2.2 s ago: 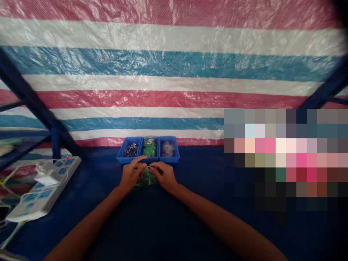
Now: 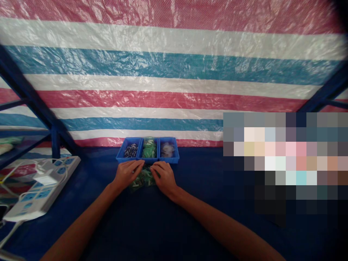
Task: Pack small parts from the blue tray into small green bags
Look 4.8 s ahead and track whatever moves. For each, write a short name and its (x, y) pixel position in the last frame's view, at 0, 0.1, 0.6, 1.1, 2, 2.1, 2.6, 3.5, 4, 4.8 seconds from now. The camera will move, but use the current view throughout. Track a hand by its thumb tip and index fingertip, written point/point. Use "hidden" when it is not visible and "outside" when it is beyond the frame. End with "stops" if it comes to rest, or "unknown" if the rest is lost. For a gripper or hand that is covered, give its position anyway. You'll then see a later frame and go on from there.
small green plastic bag: hidden hidden (152, 166) (150, 166) (150, 165) (149, 166) (150, 165) (150, 165) (149, 165) (146, 145)
left hand: (142, 167)/(145, 163) (141, 166)/(145, 163) (150, 169)/(149, 166) (147, 166)/(148, 166) (148, 165)/(146, 159) (145, 162)/(147, 161) (147, 166)/(147, 169) (146, 166)/(148, 164) (144, 163)/(141, 163) (144, 146)/(144, 141)
right hand: (152, 170)/(149, 170) (153, 168)/(150, 168) (159, 164)/(156, 163) (154, 167)/(152, 167) (156, 168)/(151, 164) (155, 167)/(153, 166) (153, 167)/(153, 160) (155, 166)/(153, 166) (158, 167)/(153, 159) (159, 164)/(153, 166)

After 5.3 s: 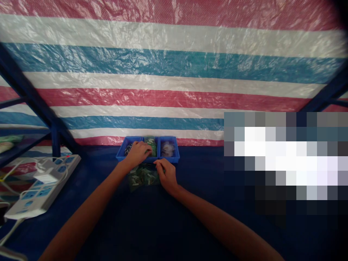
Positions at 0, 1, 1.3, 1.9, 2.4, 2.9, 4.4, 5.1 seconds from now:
left hand: (152, 151)/(152, 151) (146, 161)/(147, 160) (143, 163)/(145, 161) (146, 163)/(146, 155) (150, 167)/(149, 169) (148, 167)/(144, 171) (148, 165)/(149, 165) (149, 168)/(150, 165)
right hand: (158, 164)/(153, 166) (160, 173)/(159, 169) (156, 168)/(154, 167) (160, 162)/(155, 163) (161, 162)/(157, 163) (156, 164)/(154, 167) stops

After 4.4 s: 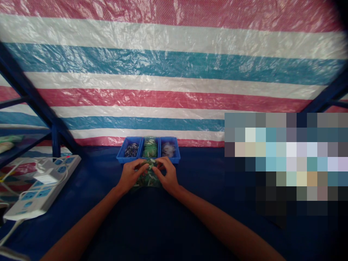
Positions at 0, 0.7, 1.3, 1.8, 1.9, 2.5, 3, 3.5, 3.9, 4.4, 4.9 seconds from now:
small green plastic bag: (151, 164) (152, 167) (150, 167) (150, 161) (150, 162) (152, 165) (150, 166) (151, 164) (152, 164) (152, 148) (152, 149)
left hand: (149, 166)/(150, 166) (150, 168)/(151, 166) (147, 164)/(149, 163) (147, 165)/(147, 159) (147, 165)/(147, 160) (149, 166)/(150, 167) (146, 163)/(150, 166) (147, 163)/(143, 156) (150, 168)/(150, 165) (152, 149)/(152, 146) (146, 150)/(147, 149)
right hand: (155, 168)/(154, 163) (155, 166)/(154, 169) (155, 168)/(153, 166) (161, 165)/(156, 158) (158, 167)/(153, 160) (158, 166)/(156, 160) (156, 166)/(154, 166) (162, 165)/(154, 162) (156, 166)/(155, 167) (160, 163)/(155, 166) (161, 160)/(157, 164)

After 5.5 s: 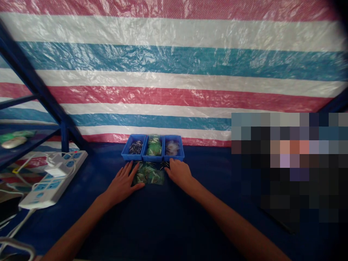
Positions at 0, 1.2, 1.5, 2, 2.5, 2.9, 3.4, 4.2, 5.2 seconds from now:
left hand: (142, 184)/(139, 164) (148, 160)/(151, 155) (150, 160)/(153, 157) (152, 165)/(154, 162) (151, 163)/(153, 162) (150, 163)/(151, 163) (150, 163)/(151, 162) (151, 162)/(154, 160) (153, 163)/(154, 161)
right hand: (166, 168)/(170, 165) (160, 161)/(160, 163) (160, 163)/(159, 165) (162, 161)/(160, 162) (160, 163)/(158, 162) (160, 164)/(157, 162) (160, 163)/(157, 165) (161, 162)/(158, 166) (165, 161)/(160, 162)

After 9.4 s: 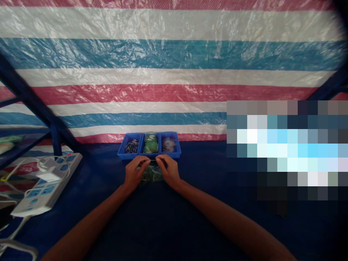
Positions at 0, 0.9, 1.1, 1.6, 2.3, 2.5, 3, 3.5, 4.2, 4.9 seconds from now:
left hand: (149, 162)/(150, 162) (145, 159)/(148, 154) (147, 160)/(147, 154) (145, 160)/(149, 156) (146, 161)/(149, 156) (148, 163)/(149, 156) (148, 162)/(149, 167) (149, 163)/(150, 160) (148, 163)/(148, 161) (145, 160)/(145, 167)

